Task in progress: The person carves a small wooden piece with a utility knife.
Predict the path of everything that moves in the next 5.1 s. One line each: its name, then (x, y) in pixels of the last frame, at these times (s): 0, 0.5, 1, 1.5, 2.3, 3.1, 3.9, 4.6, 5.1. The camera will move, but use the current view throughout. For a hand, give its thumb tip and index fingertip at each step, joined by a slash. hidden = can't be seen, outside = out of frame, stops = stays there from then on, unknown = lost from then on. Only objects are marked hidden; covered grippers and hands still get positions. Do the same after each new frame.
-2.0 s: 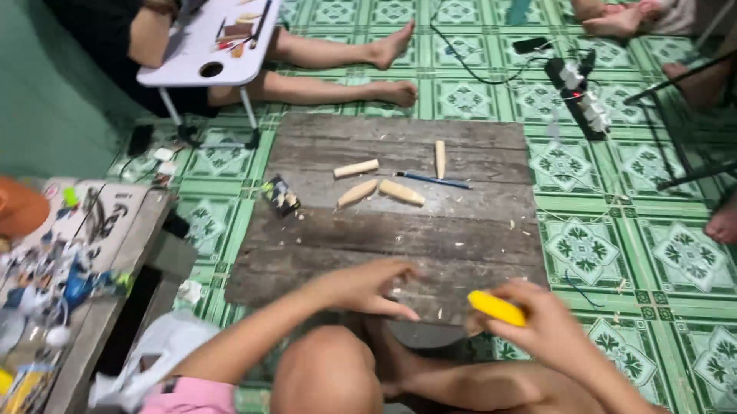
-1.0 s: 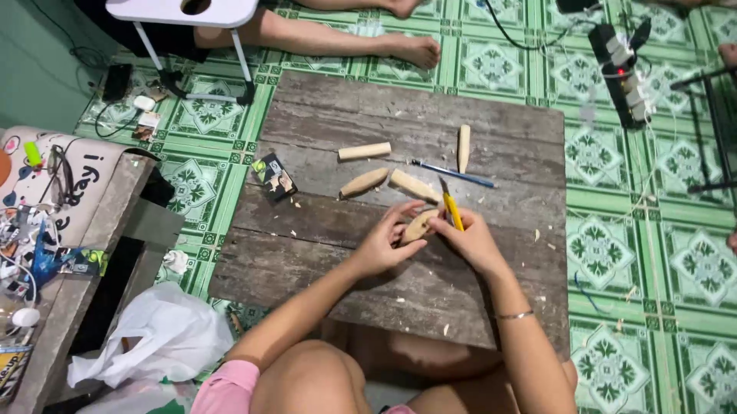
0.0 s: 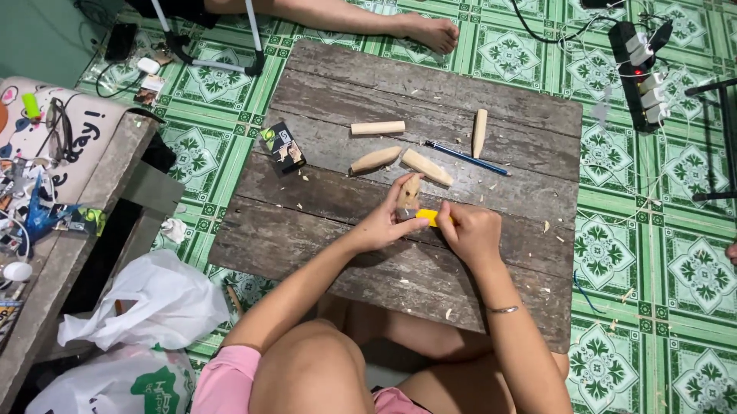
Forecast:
left hand: (423, 223)/(415, 174) (425, 227)/(420, 181) (424, 223)/(422, 190) (426, 230)/(418, 183) (425, 226)/(419, 188) (425, 227)/(417, 184) (426, 230)/(419, 184) (426, 222)/(414, 171) (425, 226)/(414, 181)

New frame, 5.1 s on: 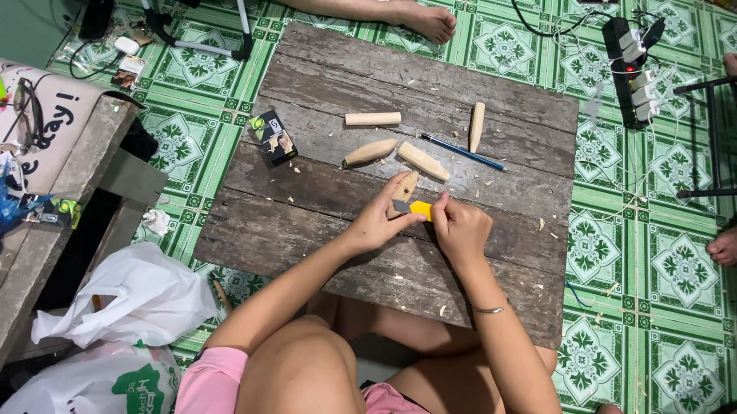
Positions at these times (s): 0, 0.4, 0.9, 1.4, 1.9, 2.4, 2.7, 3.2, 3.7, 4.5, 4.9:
yellow utility knife: (421, 209) (423, 208) (440, 201) (422, 214) stops
small tapered wooden piece with dark knot: (402, 193) (401, 193) (399, 192) (398, 200) (399, 201) (399, 202) (398, 206) (398, 206) (393, 206) (402, 205) (402, 204)
left hand: (421, 221)/(411, 175) (422, 218)/(410, 173) (423, 220)/(409, 175) (422, 222)/(411, 186) (426, 224)/(415, 191) (424, 223)/(416, 192) (429, 218)/(420, 201) (431, 221)/(420, 205) (427, 214)/(418, 203) (430, 221)/(421, 198) (435, 221)/(426, 200)

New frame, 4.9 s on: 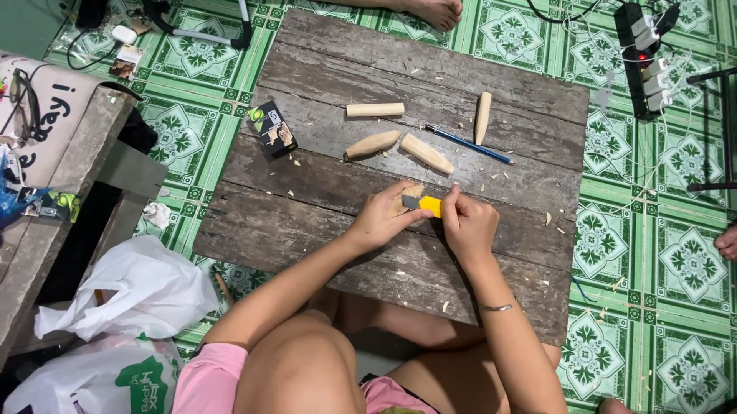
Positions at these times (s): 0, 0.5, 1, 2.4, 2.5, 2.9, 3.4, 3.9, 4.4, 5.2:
small tapered wooden piece with dark knot: (405, 199) (404, 197) (402, 200) (398, 205) (397, 204) (395, 202) (401, 206) (402, 206) (392, 199) (391, 191)
left hand: (440, 217)/(430, 195) (432, 214)/(423, 194) (431, 214)/(420, 191) (432, 215)/(421, 202) (431, 213)/(420, 202) (426, 215)/(413, 189) (427, 223)/(415, 202) (425, 222)/(415, 201) (415, 216)/(407, 201) (412, 203)/(402, 194)
right hand: (451, 191)/(454, 222) (452, 189)/(452, 222) (449, 187)/(453, 222) (448, 188)/(450, 220) (449, 187)/(451, 220) (446, 188)/(447, 222) (437, 195)/(438, 224) (445, 194)/(447, 221) (445, 195)/(443, 213) (450, 194)/(443, 207)

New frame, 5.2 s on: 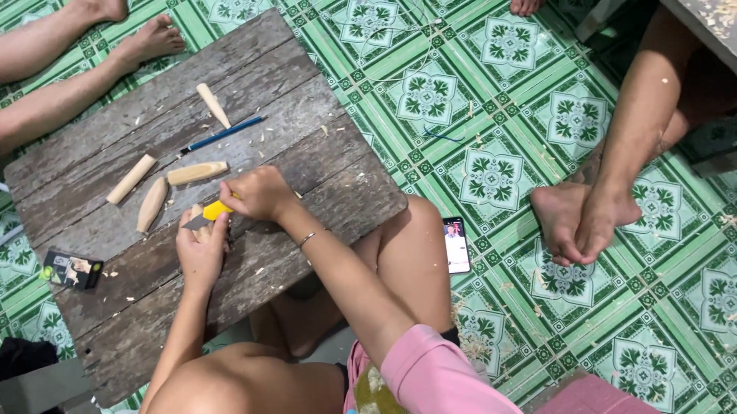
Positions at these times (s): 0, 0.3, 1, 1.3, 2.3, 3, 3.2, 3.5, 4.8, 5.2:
small tapered wooden piece with dark knot: (198, 222) (200, 225) (207, 222) (203, 225) (189, 227) (187, 226) (185, 226) (185, 227) (174, 233) (176, 233)
left hand: (224, 214)/(212, 214) (221, 217)/(200, 209) (234, 218)/(214, 206) (231, 218)/(209, 205) (213, 219)/(196, 211) (214, 215)/(200, 211) (213, 216)/(199, 212) (209, 215)/(199, 212) (202, 217)/(190, 218) (196, 218)/(189, 224)
right hand: (221, 188)/(237, 198) (223, 192)/(238, 201) (223, 197)/(238, 199) (220, 196)/(243, 203) (212, 190)/(240, 197) (212, 188)/(241, 196) (211, 190)/(241, 199) (213, 189)/(242, 201) (208, 191)/(238, 201) (205, 189)/(235, 203)

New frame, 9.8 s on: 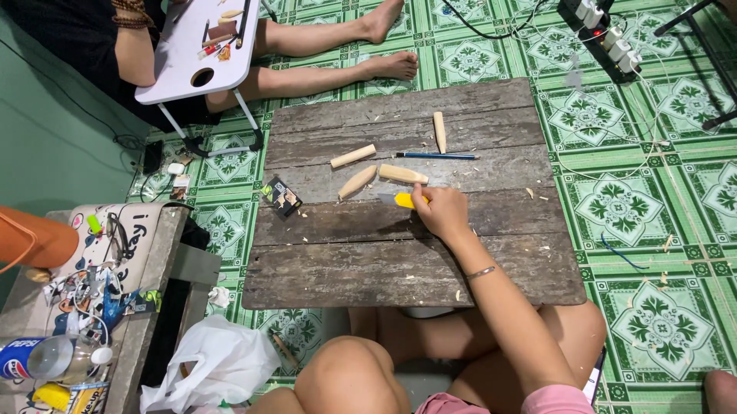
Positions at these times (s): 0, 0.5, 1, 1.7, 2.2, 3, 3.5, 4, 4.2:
small tapered wooden piece with dark knot: hidden (360, 197) (382, 216) stops
right hand: (414, 189)/(421, 208) (427, 180)/(425, 190) (409, 191)/(421, 210) (407, 191)/(421, 212) (404, 195)/(418, 213) (410, 193)/(424, 213) stops

